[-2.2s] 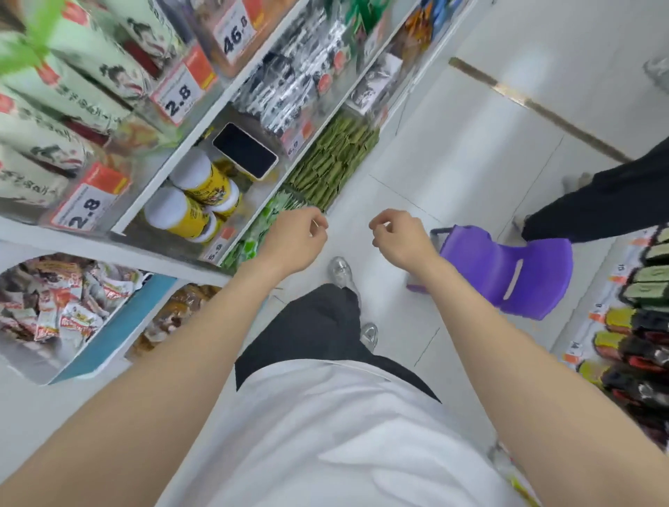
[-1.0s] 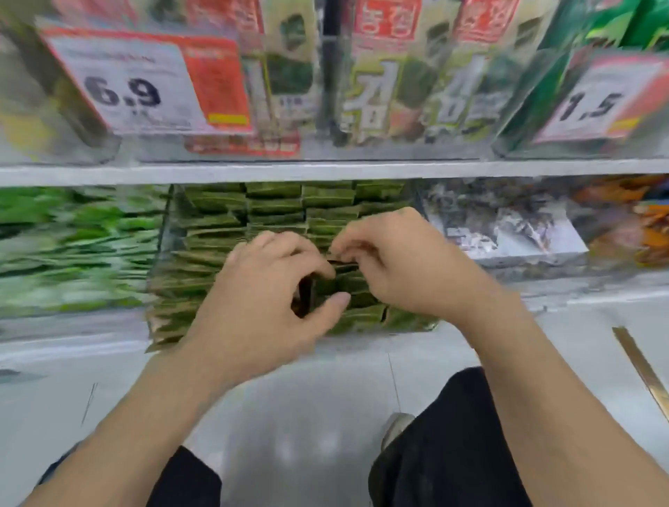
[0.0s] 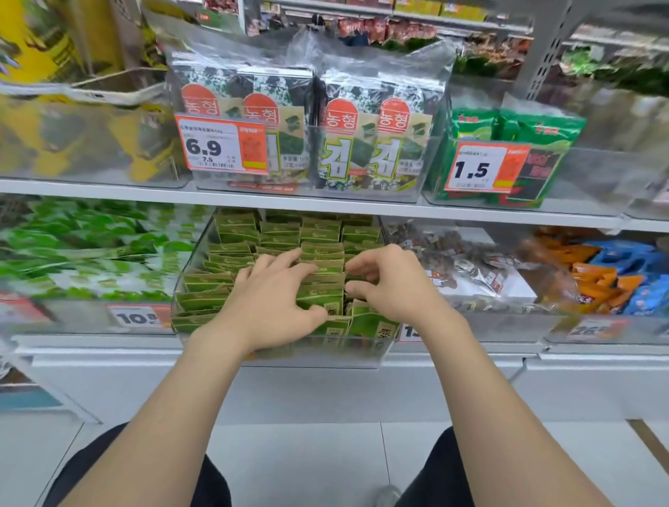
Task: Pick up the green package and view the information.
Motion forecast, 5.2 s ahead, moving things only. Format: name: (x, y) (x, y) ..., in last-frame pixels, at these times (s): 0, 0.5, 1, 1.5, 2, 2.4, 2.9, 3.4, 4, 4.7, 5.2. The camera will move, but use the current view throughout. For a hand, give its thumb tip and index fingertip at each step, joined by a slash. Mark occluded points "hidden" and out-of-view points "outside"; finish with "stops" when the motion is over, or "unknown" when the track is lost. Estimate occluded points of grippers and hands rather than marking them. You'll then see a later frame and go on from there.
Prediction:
green sunflower seed packet: hidden hidden hidden hidden hidden (323, 281) (322, 280) (320, 275) (366, 234) (338, 263) (318, 238)
left hand: (322, 308)/(321, 265) (316, 303)/(324, 274) (311, 282)/(321, 284) (316, 274)/(318, 285) (319, 275)/(298, 305) (327, 283)/(310, 303) (324, 286)/(303, 311) (340, 308)/(306, 309) (325, 276)/(314, 297) (337, 220)/(329, 219) (298, 207)/(313, 210)
right hand: (345, 284)/(345, 267) (362, 271)/(351, 265) (391, 278)/(369, 274) (361, 285)/(350, 272) (374, 275)/(343, 282) (337, 287)/(335, 274) (341, 259)/(341, 264) (343, 250)/(340, 248) (399, 197)/(403, 195) (348, 210)/(336, 210) (318, 244)/(325, 233)

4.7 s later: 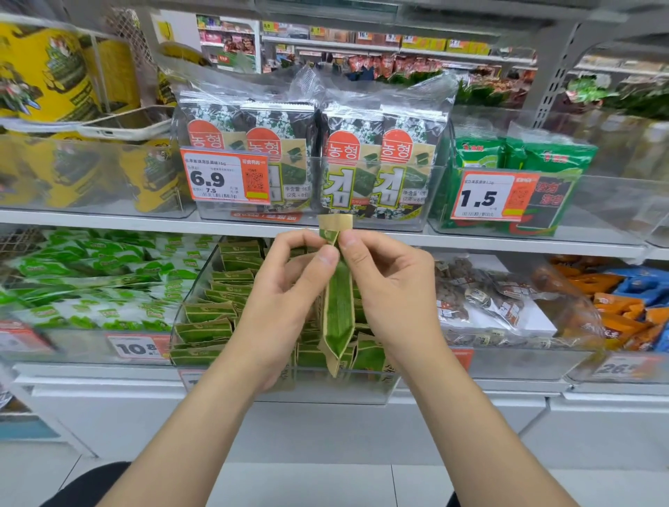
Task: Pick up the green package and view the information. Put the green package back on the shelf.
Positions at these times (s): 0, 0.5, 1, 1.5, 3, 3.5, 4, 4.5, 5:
green sunflower seed packet: (338, 296) (318, 269) (314, 243) (331, 259) (340, 306) (345, 316) (341, 323) (305, 279) (326, 251)
left hand: (336, 252)/(329, 250) (298, 237)/(314, 240) (336, 293)/(316, 260) (327, 303)/(318, 261) (342, 282)/(308, 276) (321, 272)/(321, 277) (327, 277)/(332, 273) (279, 245)/(290, 258) (329, 303)/(314, 260)
right hand: (348, 241)/(337, 241) (318, 276)/(325, 264) (334, 280)/(340, 291) (351, 275)/(342, 292) (351, 270)/(347, 287) (352, 260)/(342, 273) (347, 270)/(338, 284) (324, 307)/(334, 290) (342, 285)/(343, 296)

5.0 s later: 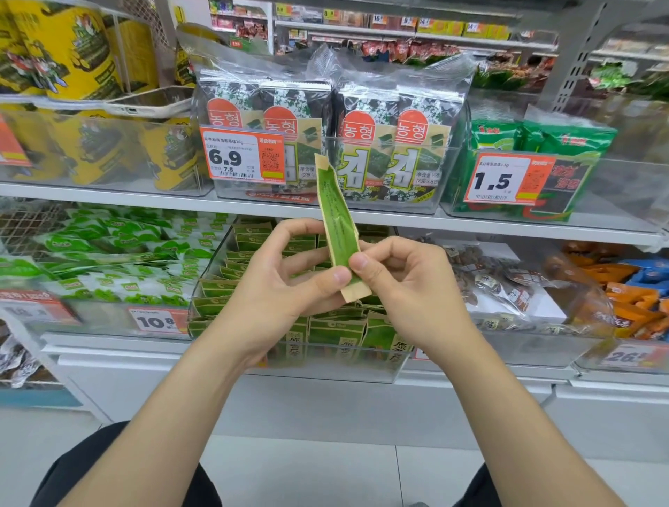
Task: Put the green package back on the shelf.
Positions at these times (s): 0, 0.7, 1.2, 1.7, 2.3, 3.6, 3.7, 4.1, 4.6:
green sunflower seed packet: (340, 228) (360, 230) (364, 268) (379, 270) (364, 272) (334, 285) (334, 285) hidden hidden
left hand: (343, 278)/(328, 237) (348, 284)/(362, 237) (310, 262)/(340, 248) (338, 311)/(322, 309) (338, 323)/(327, 288) (318, 266)/(318, 275) (332, 275)/(323, 274) (336, 285)/(329, 288) (314, 273)/(333, 274)
right hand: (355, 262)/(355, 272) (351, 255)/(381, 251) (370, 250)/(380, 255) (389, 250)/(386, 246) (378, 258)/(358, 250) (361, 274)/(354, 275) (362, 279)/(354, 274) (352, 260)/(354, 260) (349, 275)/(351, 265)

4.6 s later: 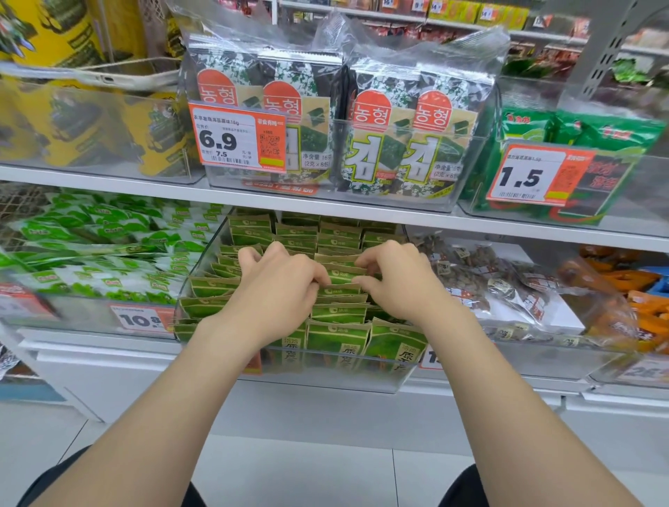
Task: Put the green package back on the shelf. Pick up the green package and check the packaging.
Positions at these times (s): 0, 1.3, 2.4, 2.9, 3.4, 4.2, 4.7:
green sunflower seed packet: (341, 276) (355, 275) (364, 197) (338, 222) (352, 228) (348, 272) (370, 289)
left hand: (315, 273)/(335, 274) (363, 225)/(349, 232) (388, 246)/(363, 248) (343, 257)/(325, 250) (347, 257)/(337, 251) (306, 225)/(330, 230) (343, 248)/(348, 251)
right hand: (353, 276)/(355, 264) (362, 233)/(356, 244) (380, 228)/(384, 252) (366, 270)/(359, 257) (373, 257)/(368, 265) (380, 255)/(359, 282) (361, 247)/(353, 246)

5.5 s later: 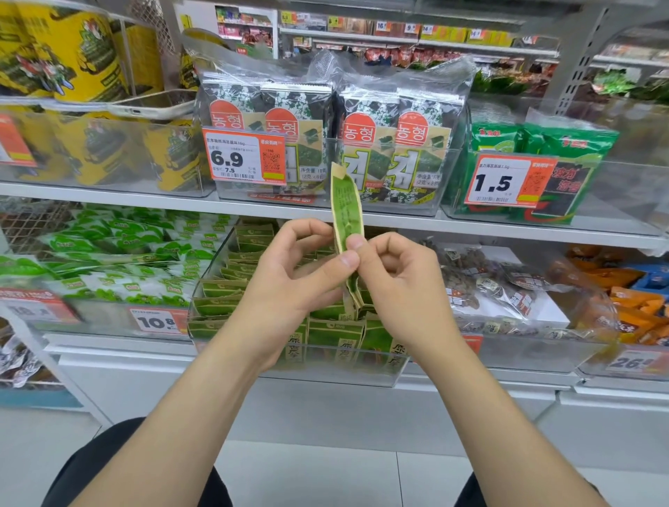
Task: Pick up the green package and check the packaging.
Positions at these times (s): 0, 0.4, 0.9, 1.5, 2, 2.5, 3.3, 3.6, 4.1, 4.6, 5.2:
green sunflower seed packet: (348, 232) (348, 236) (355, 261) (361, 272) (389, 248) (351, 287) (338, 287) (366, 259) (345, 267) (336, 292) (328, 300)
left hand: (349, 262)/(335, 241) (339, 271)/(336, 227) (351, 276)/(360, 244) (335, 257)/(356, 248) (322, 292)/(321, 293) (335, 319)/(330, 321) (314, 285)/(310, 283) (317, 291)/(321, 291) (325, 299)/(324, 301) (327, 301)/(319, 305) (316, 289)/(313, 296)
right hand: (355, 244)/(359, 269) (352, 245)/(353, 267) (354, 249)/(401, 188) (380, 234)/(383, 236) (395, 245)/(404, 232) (349, 290)/(344, 266) (359, 267)/(345, 266) (400, 232)/(385, 221) (370, 243)/(350, 232) (354, 283)/(320, 274) (339, 291)/(326, 283)

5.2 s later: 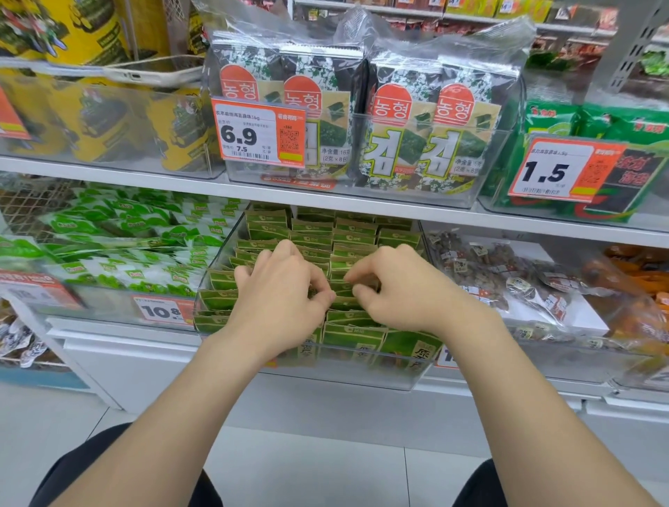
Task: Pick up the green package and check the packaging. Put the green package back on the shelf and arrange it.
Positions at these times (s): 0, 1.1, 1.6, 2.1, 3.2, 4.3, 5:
green sunflower seed packet: hidden (352, 282) (355, 278) (367, 254) (353, 277) (361, 226) (358, 234)
left hand: (334, 285)/(330, 293) (353, 316)/(342, 292) (365, 325)/(345, 296) (367, 327)/(343, 304) (366, 225)/(354, 223) (370, 242)/(362, 209) (361, 282)/(363, 218)
right hand: (358, 287)/(344, 278) (365, 267)/(365, 276) (369, 263)/(369, 265) (398, 222)/(394, 219) (382, 224)/(369, 232) (354, 238)/(369, 245) (365, 258)/(364, 275)

